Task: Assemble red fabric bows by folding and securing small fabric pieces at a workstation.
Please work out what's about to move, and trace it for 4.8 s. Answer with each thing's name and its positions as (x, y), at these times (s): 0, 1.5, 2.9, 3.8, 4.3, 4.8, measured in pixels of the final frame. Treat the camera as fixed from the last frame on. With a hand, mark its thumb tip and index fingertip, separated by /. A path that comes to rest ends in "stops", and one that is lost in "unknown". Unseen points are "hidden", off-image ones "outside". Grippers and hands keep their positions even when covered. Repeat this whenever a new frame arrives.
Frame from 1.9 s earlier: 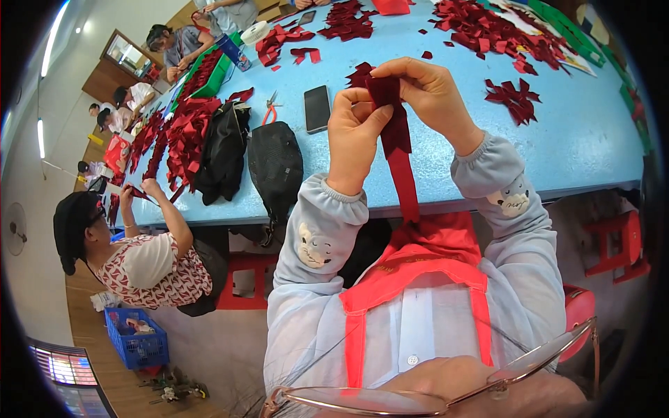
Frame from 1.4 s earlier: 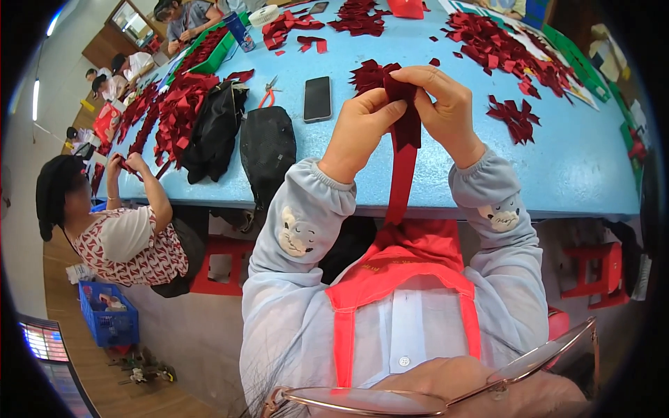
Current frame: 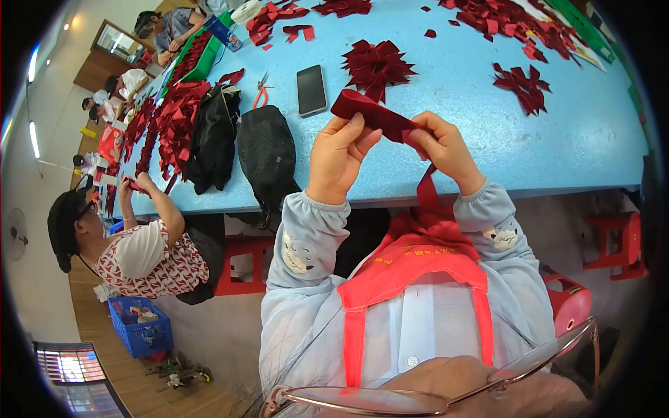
dark red velvet ribbon: (378, 116) (396, 158) (394, 162) (401, 163) (400, 161) (379, 149)
left hand: (355, 115)/(363, 106) (386, 158)/(399, 150) (379, 146)/(395, 145) (391, 153)/(401, 153) (390, 150)/(400, 151) (370, 136)/(377, 134)

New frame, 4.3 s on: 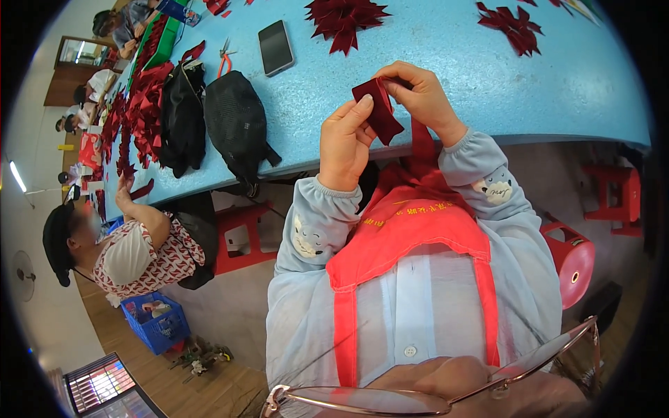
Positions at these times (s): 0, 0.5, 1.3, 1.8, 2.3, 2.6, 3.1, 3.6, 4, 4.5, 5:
dark red velvet ribbon: (378, 110) (353, 99) (377, 108) (381, 109) (385, 112) (383, 113) (374, 116) (383, 123) (379, 120) (375, 125) (373, 128)
left hand: (365, 98)/(377, 98) (339, 85)/(347, 82) (369, 105)/(374, 97) (376, 112)/(382, 106) (378, 112)/(380, 113) (376, 113)/(376, 118) (366, 115)/(361, 113) (378, 134)/(374, 128) (376, 130)/(372, 124) (375, 134)/(374, 127) (371, 137)/(369, 131)
right hand: (387, 85)/(378, 79) (396, 82)/(390, 77) (395, 90)/(383, 82) (390, 95)/(379, 90) (393, 98)/(388, 90) (389, 95)/(385, 89) (387, 104)/(375, 107) (391, 100)/(380, 111) (385, 112)/(383, 107) (401, 122)/(385, 110) (397, 132)/(381, 119)

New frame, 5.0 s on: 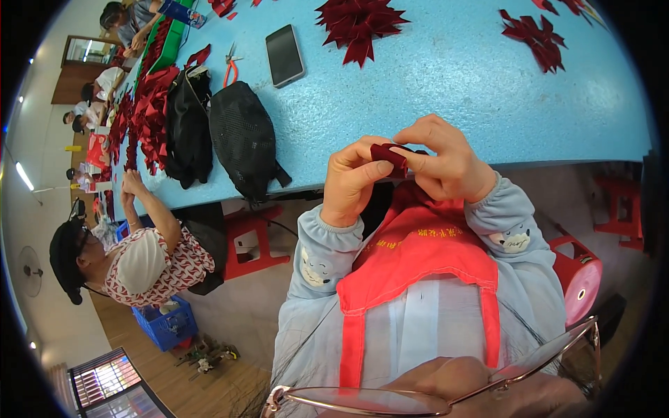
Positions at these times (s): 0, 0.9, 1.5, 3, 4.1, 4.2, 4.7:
dark red velvet ribbon: (391, 158) (386, 152) (376, 147) (402, 99) (427, 131) (429, 128) (428, 147)
left hand: (388, 166)/(386, 160) (376, 154)/(375, 151) (374, 146)/(367, 144) (391, 98)/(399, 97) (414, 129)/(417, 122) (414, 125)/(417, 119) (414, 143)/(415, 139)
right hand: (417, 162)/(401, 150) (410, 141)/(403, 148) (398, 150)/(393, 142) (419, 130)/(409, 115) (442, 118)/(429, 109) (438, 109)/(426, 102) (429, 121)/(419, 132)

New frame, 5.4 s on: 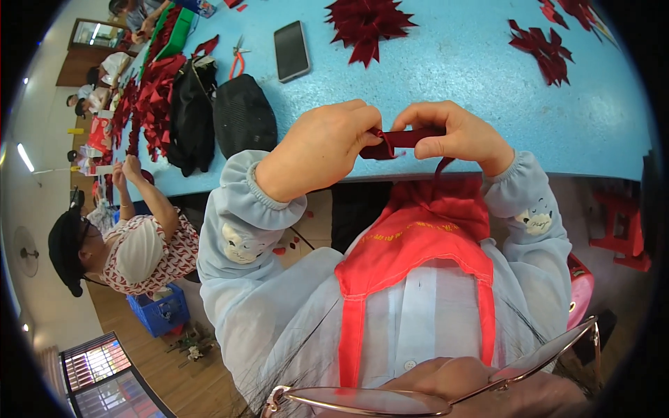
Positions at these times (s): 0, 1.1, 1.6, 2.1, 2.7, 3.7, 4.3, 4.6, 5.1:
dark red velvet ribbon: (394, 142) (381, 148) (384, 144) (388, 100) (397, 100) (424, 98) (417, 98) (416, 100) (414, 129)
left hand: (374, 136)/(373, 131) (378, 136)/(378, 139) (383, 132)/(384, 138) (386, 93)/(391, 104) (397, 98)/(402, 99) (418, 133)/(428, 116) (408, 126)/(418, 122) (411, 131)/(417, 126) (402, 138)/(410, 128)
right hand: (416, 148)/(399, 132) (401, 127)/(401, 122) (403, 126)/(405, 123) (404, 123)/(399, 117) (416, 129)/(401, 107) (438, 82)/(427, 84) (431, 87)/(423, 83) (429, 90)/(422, 88) (425, 117)/(415, 121)

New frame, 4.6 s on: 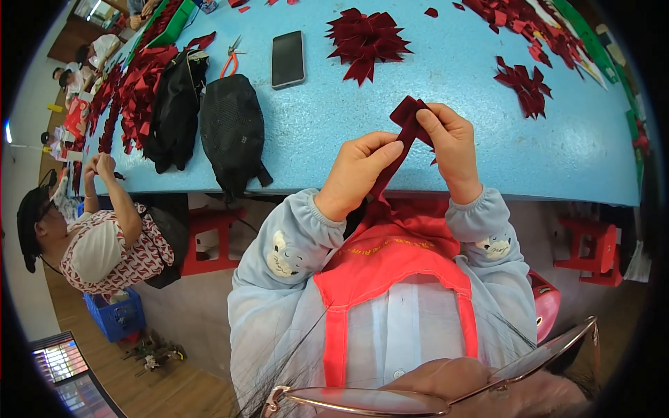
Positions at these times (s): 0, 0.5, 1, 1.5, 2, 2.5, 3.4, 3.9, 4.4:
dark red velvet ribbon: (410, 119) (405, 146) (398, 169) (404, 168) (402, 162) (416, 157) (401, 111) (399, 111) (385, 111)
left hand: (403, 147)/(407, 144) (392, 153)/(399, 146) (399, 138)/(408, 126) (406, 140)/(421, 129) (390, 131)/(401, 116) (409, 146)/(429, 141) (394, 124)/(392, 117) (386, 125)/(387, 117) (374, 138)/(381, 120)
right hand: (424, 112)/(416, 109) (418, 135)/(408, 138) (405, 194)/(403, 190) (407, 187)/(407, 181) (409, 184)/(412, 172) (419, 171)/(415, 157) (414, 100)/(407, 86) (410, 96)/(404, 84) (399, 100)/(392, 90)

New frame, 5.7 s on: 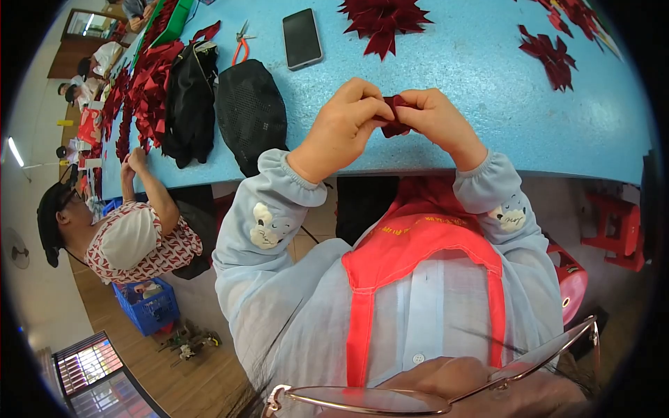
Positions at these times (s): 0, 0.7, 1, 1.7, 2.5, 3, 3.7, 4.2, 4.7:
dark red velvet ribbon: (395, 115) (400, 122) (396, 125) (394, 131) (394, 125) (393, 116) (394, 107) (394, 112) (395, 113)
left hand: (381, 126)/(394, 120) (372, 133)/(394, 129) (371, 131)/(391, 124) (368, 151)/(389, 141) (374, 132)/(387, 119) (379, 131)/(387, 119) (392, 113)/(384, 112) (392, 121)/(390, 121) (388, 118)/(388, 113)
right hand: (396, 107)/(389, 114) (405, 112)/(395, 118) (404, 114)/(394, 121) (401, 121)/(391, 130) (398, 118)/(387, 122) (403, 110)/(391, 112) (406, 108)/(402, 102) (407, 114)/(404, 106) (406, 114)/(403, 106)

